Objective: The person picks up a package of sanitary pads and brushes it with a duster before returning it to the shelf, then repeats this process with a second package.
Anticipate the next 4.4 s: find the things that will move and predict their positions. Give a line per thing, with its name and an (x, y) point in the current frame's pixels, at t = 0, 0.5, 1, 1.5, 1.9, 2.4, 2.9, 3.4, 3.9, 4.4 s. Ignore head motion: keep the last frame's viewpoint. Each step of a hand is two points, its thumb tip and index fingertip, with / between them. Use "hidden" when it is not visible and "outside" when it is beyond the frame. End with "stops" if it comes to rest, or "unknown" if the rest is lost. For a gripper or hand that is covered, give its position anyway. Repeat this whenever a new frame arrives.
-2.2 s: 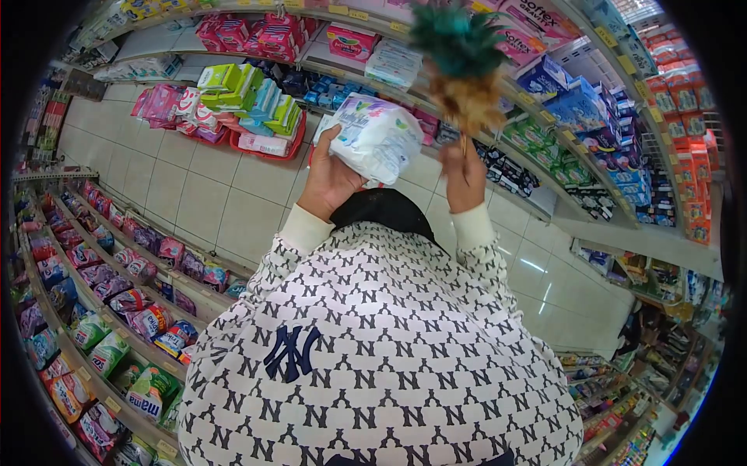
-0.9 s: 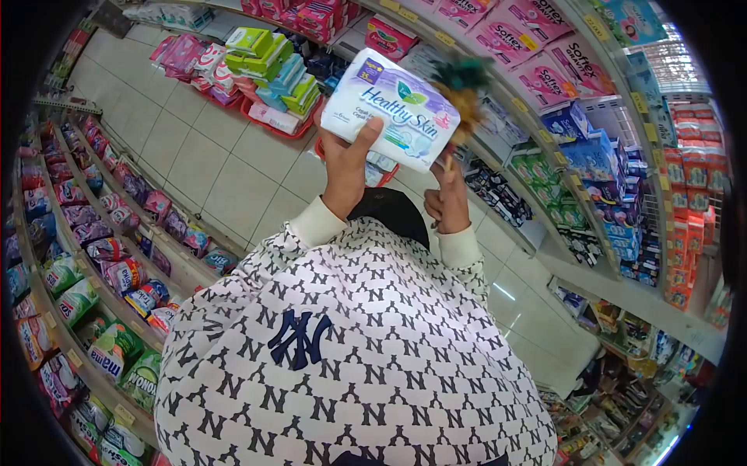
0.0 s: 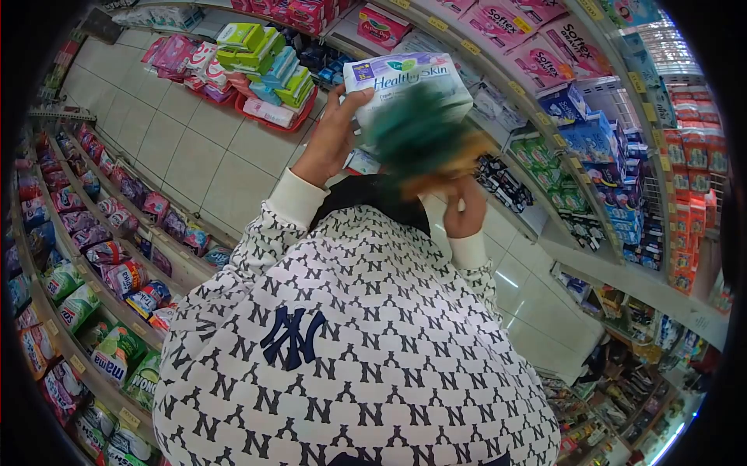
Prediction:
green and brown feather duster: (427, 146) (424, 125) (483, 178) (452, 205) (432, 228) (402, 230) (404, 233) (403, 231) (399, 232) (397, 229)
white and purple Healthy Skin pad package: (406, 89) (391, 87) (454, 160) (430, 201) (448, 196) (514, 125) (516, 136) (514, 133) (507, 127) hidden
left hand: (364, 91)/(361, 84) (361, 103)/(366, 88) (449, 177)/(434, 129) (445, 198)/(440, 184) (449, 199)/(456, 188) (506, 130)/(525, 119) (513, 137)/(528, 132) (514, 131)/(522, 127) (503, 128)/(521, 126) (482, 138)/(497, 137)
right hand: (453, 183)/(450, 174) (464, 172)/(461, 169) (460, 181)/(448, 180) (433, 211)/(428, 209) (420, 233)/(413, 234) (390, 244)/(388, 249) stops

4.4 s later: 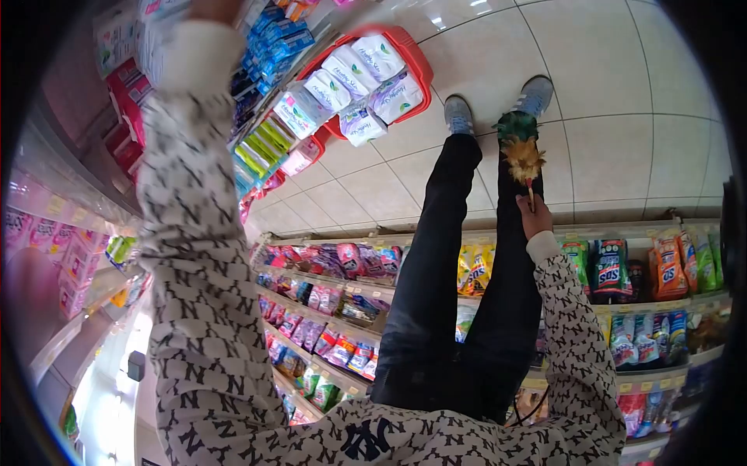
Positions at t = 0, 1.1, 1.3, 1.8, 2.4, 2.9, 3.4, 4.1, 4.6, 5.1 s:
green and brown feather duster: (522, 150) (412, 141) (278, 389) hidden hidden outside (194, 384) (191, 435) (179, 379) (148, 401)
white and purple Healthy Skin pad package: (362, 123) (346, 209) (304, 336) outside (193, 417) (201, 400) (232, 410) (239, 411) (227, 420) (221, 417)
right hand: (519, 196)/(524, 204) (396, 252)/(420, 216) (339, 359)/(342, 330) outside outside outside/(295, 465) (281, 461)/(298, 442) outside outside outside

